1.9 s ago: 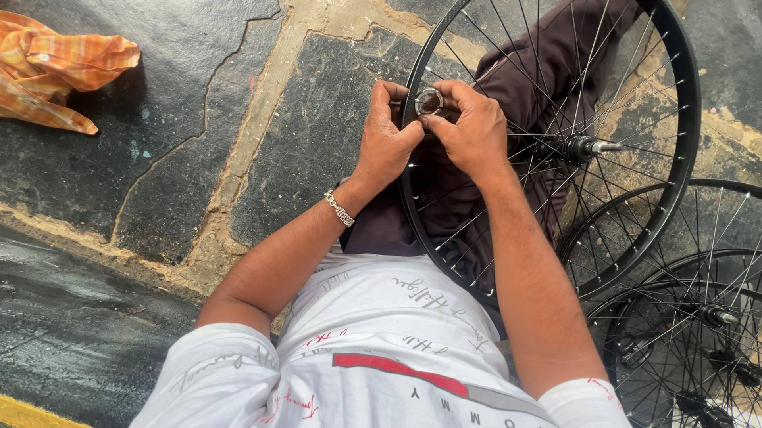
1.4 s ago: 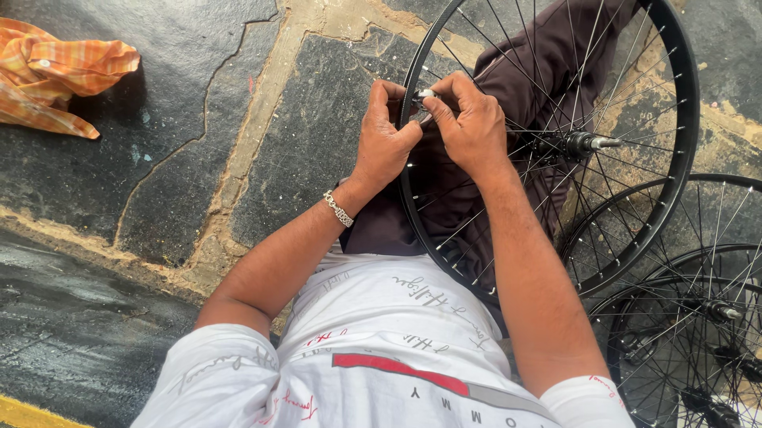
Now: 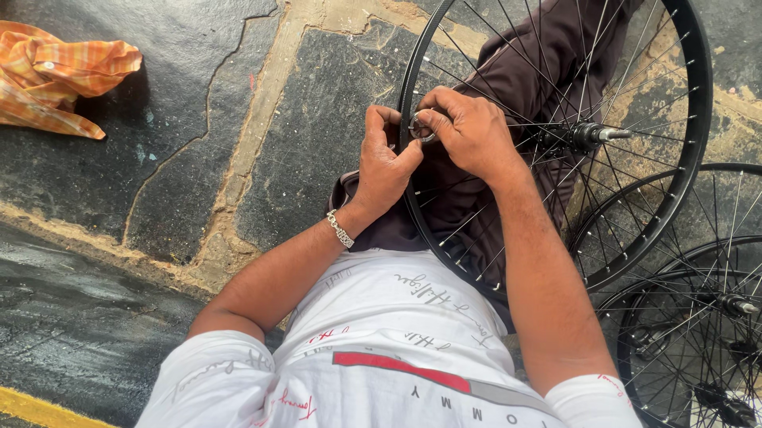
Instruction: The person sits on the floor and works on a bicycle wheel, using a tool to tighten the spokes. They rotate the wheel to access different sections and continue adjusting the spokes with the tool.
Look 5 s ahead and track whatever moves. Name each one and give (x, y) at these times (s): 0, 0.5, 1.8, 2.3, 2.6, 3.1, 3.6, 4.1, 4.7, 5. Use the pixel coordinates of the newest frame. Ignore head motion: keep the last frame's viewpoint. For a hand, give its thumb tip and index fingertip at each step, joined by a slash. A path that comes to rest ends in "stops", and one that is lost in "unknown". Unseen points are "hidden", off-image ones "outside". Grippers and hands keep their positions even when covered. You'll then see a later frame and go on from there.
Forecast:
left hand: (418, 142)/(400, 123) (419, 141)/(401, 115) (426, 151)/(401, 106) stops
right hand: (420, 112)/(423, 110) (425, 115)/(426, 122) (422, 117)/(419, 113) (432, 120)/(419, 109) (421, 121)/(421, 113) (433, 111)/(432, 102) (434, 124)/(435, 117) (418, 130)/(424, 121) (421, 131)/(417, 117) (433, 141)/(424, 123)

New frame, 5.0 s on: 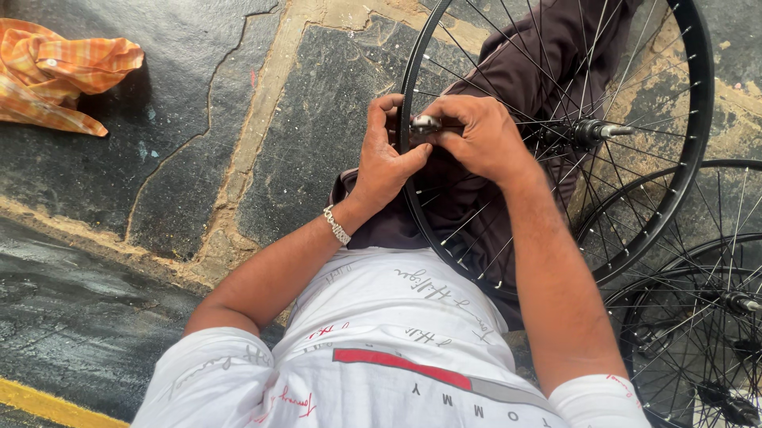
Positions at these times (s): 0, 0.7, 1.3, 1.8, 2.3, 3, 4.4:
round silver spoke wrench: (424, 124) (440, 90) (431, 87) (429, 80) (434, 77) (427, 79) (416, 109)
left hand: (429, 147)/(406, 98) (412, 131)/(408, 73) (411, 133)/(407, 74) (415, 150)/(403, 98) (416, 149)/(403, 109) stops
right hand: (435, 136)/(426, 118) (437, 90)/(443, 88) (433, 89)/(449, 87) (421, 83)/(438, 80) (435, 69)/(438, 75) (433, 69)/(436, 64) (424, 107)/(426, 96)

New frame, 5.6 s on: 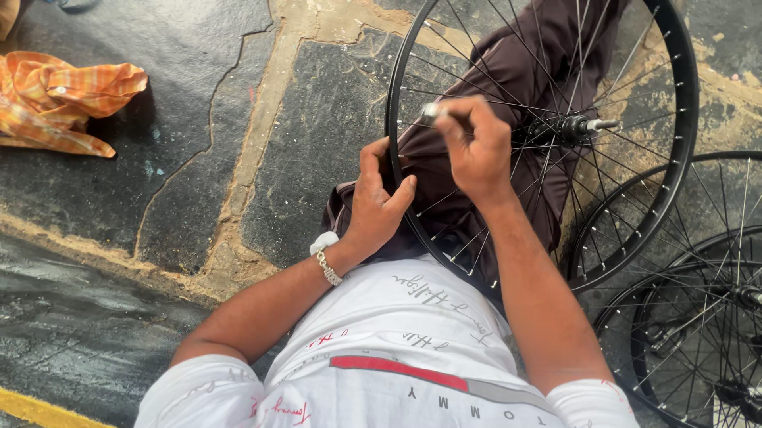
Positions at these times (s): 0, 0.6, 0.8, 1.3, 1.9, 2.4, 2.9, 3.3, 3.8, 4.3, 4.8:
black spoked bicycle wheel: (544, 120) (548, 124) (549, 125) (548, 123) (561, 124) (558, 133) (555, 133) (555, 129) (563, 133) (563, 138) (571, 140)
round silver spoke wrench: (431, 113) (412, 153) (412, 153) (415, 149) (432, 127) (439, 110) (493, 61) (441, 132) (435, 139) (436, 139) (439, 123)
left hand: (412, 180)/(394, 142) (395, 169)/(393, 130) (393, 171)/(393, 131) (395, 168)/(394, 130) (430, 197)/(413, 134) (422, 178)/(409, 104) (421, 153)/(397, 115) (406, 134)/(420, 128) (412, 138)/(423, 125) (415, 134)/(423, 126) (413, 115)/(424, 108)
right hand: (433, 119)/(438, 112) (418, 140)/(415, 137) (418, 140)/(413, 142) (411, 162)/(419, 142) (435, 127)/(438, 119) (436, 113)/(448, 105) (494, 71)/(506, 73) (449, 135)/(455, 123) (434, 133)/(432, 128) (445, 143)/(443, 131) (438, 142)/(446, 132)

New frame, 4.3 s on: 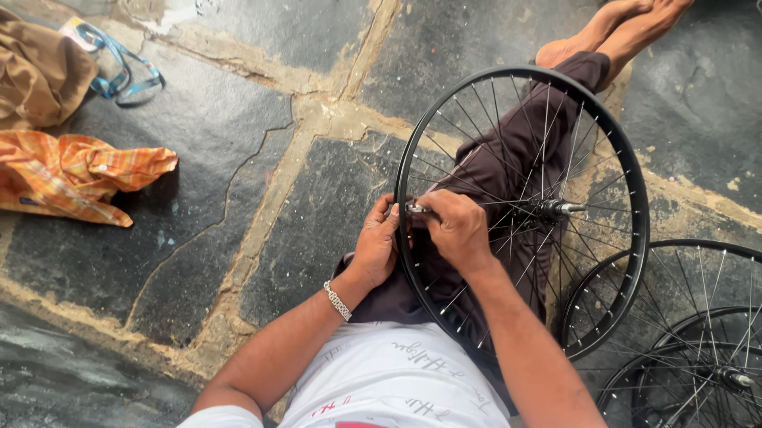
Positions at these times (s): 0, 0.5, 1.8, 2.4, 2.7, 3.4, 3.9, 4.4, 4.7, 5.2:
black spoked bicycle wheel: (523, 215) (529, 217) (521, 209) (532, 220) (534, 224) (507, 221) (491, 206) (483, 212) (479, 214) (484, 228)
round silver spoke wrench: (417, 210) (418, 198) (410, 199) (416, 204) (414, 205) (401, 208) (391, 201) (373, 200) (376, 195) (388, 196)
left hand: (399, 206)/(406, 199) (398, 190)/(407, 184) (390, 188)/(406, 189) (397, 193)/(410, 199) (395, 192)/(406, 201) (368, 196)/(380, 200) (383, 225)/(365, 197) (374, 227)/(360, 198) (372, 223)/(359, 192) (373, 212)/(366, 180)
right hand: (424, 214)/(423, 204) (418, 212)/(424, 205) (422, 195)/(419, 187) (424, 193)/(421, 186) (418, 203)/(417, 192) (398, 222)/(407, 192) (389, 210)/(393, 183) (365, 206)/(372, 191) (371, 200)/(379, 183) (382, 197)/(389, 193)

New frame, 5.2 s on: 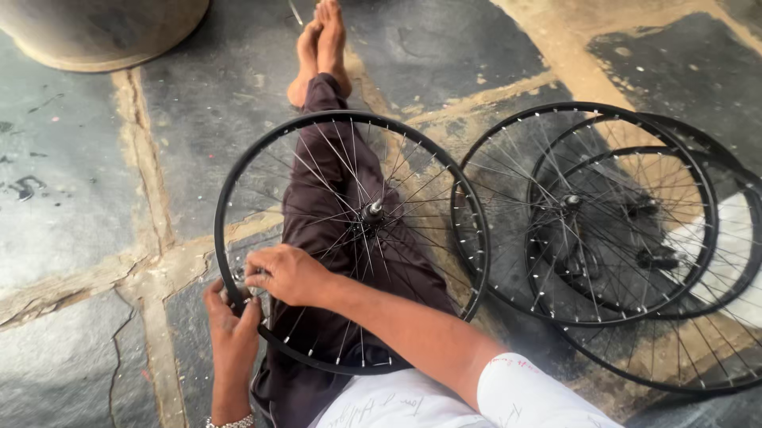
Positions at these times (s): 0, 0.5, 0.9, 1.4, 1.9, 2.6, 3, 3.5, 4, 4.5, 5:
black spoked bicycle wheel: (354, 235) (339, 227) (350, 215) (343, 207) (341, 208) (342, 212) (346, 210) (341, 211) (342, 219) (345, 211) (347, 211)
round silver spoke wrench: (249, 278) (244, 293) (250, 274) (247, 277) (260, 280) (257, 283) (254, 283) (263, 273) (254, 253) (242, 246) (246, 235)
left hand: (252, 297)/(227, 277) (250, 310)/(232, 310) (262, 302)/(241, 298) (266, 299)/(244, 294) (269, 295)/(247, 290) (267, 298)/(248, 292) (268, 297)/(247, 290) (279, 309)/(238, 285) (263, 292)/(224, 257) (260, 287)/(224, 252) (266, 287)/(242, 276)
right hand: (243, 284)/(249, 274) (243, 302)/(246, 288) (248, 274)/(249, 266) (247, 275)/(249, 267) (253, 269)/(260, 269) (267, 276)/(260, 272) (266, 293)/(268, 284) (271, 269)/(273, 264) (247, 259)/(264, 249) (244, 253)/(250, 238) (245, 235)/(251, 229)

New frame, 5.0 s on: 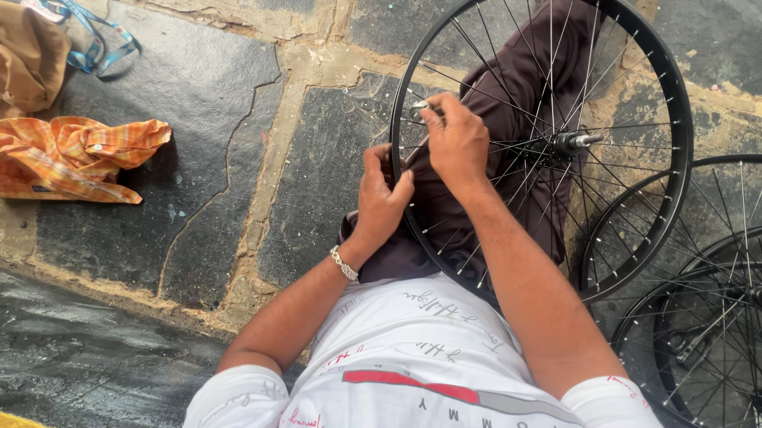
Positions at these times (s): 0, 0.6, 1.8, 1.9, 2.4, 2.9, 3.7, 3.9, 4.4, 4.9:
round silver spoke wrench: (423, 108) (409, 144) (413, 144) (419, 131) (415, 172) (416, 176) (417, 168) (417, 171) (416, 125) (409, 128)
left hand: (409, 171)/(392, 147) (409, 179)/(392, 148) (415, 189)/(395, 152) (421, 200)/(397, 161) (417, 198)/(399, 177) (419, 200)/(398, 178) (419, 198)/(401, 175) (419, 199)/(401, 176) (402, 140)/(389, 124) (404, 175)/(391, 156)
right hand: (424, 108)/(430, 105) (417, 141)/(416, 133) (415, 140)/(420, 136) (418, 127)/(425, 122) (414, 157)/(418, 159) (416, 161)/(422, 171) (416, 180)/(423, 161) (418, 173)/(425, 165) (415, 132)/(424, 124) (412, 134)/(418, 125)

